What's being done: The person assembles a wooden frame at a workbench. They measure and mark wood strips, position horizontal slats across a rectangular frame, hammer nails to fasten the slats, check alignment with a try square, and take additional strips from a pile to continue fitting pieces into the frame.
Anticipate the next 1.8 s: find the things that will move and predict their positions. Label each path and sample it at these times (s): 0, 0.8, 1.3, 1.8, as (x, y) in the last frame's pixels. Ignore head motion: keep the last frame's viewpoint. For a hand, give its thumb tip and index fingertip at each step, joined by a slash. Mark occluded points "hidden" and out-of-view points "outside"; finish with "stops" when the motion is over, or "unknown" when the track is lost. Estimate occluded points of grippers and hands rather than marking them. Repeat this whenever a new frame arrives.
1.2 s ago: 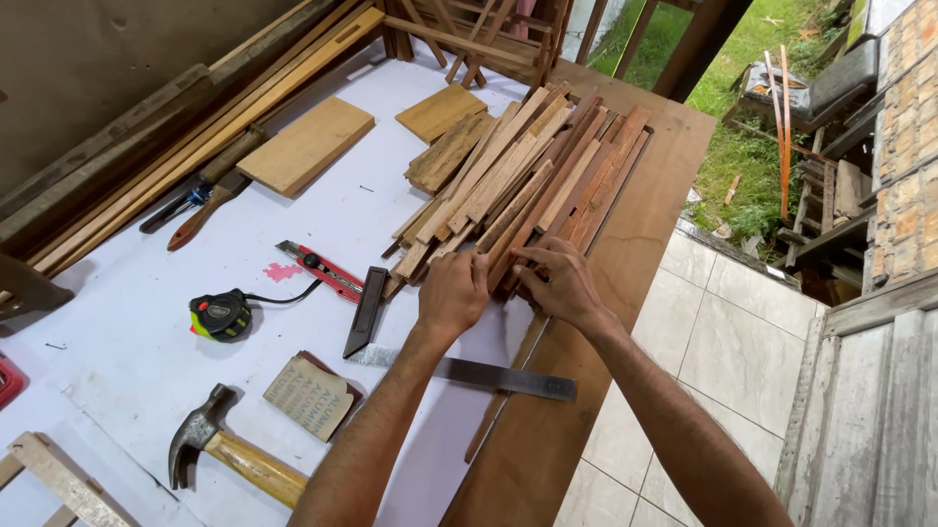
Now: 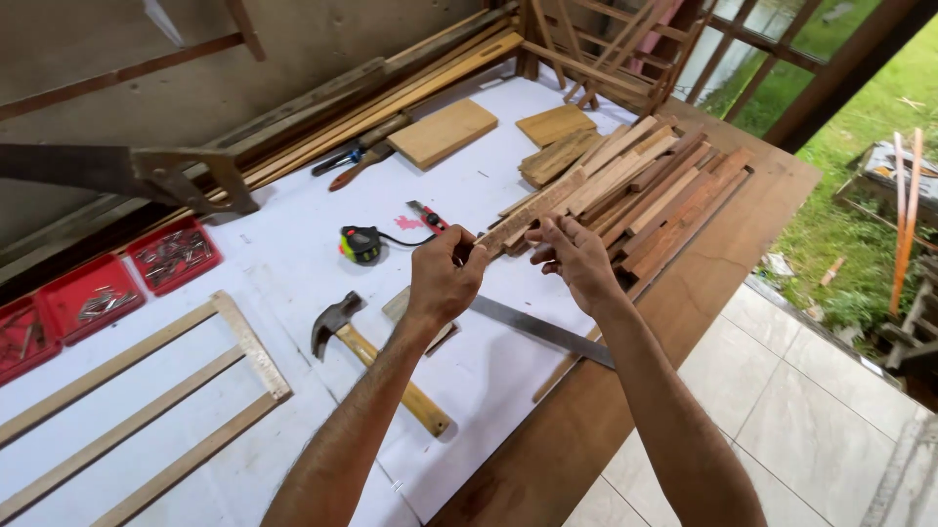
short flat wood strip: (531, 212) (125, 370) outside outside
left hand: (482, 244)/(473, 251) (9, 435)/(36, 423) outside outside
right hand: (551, 220)/(535, 226) (219, 297)/(235, 313) (108, 451)/(93, 437) (82, 508)/(79, 481)

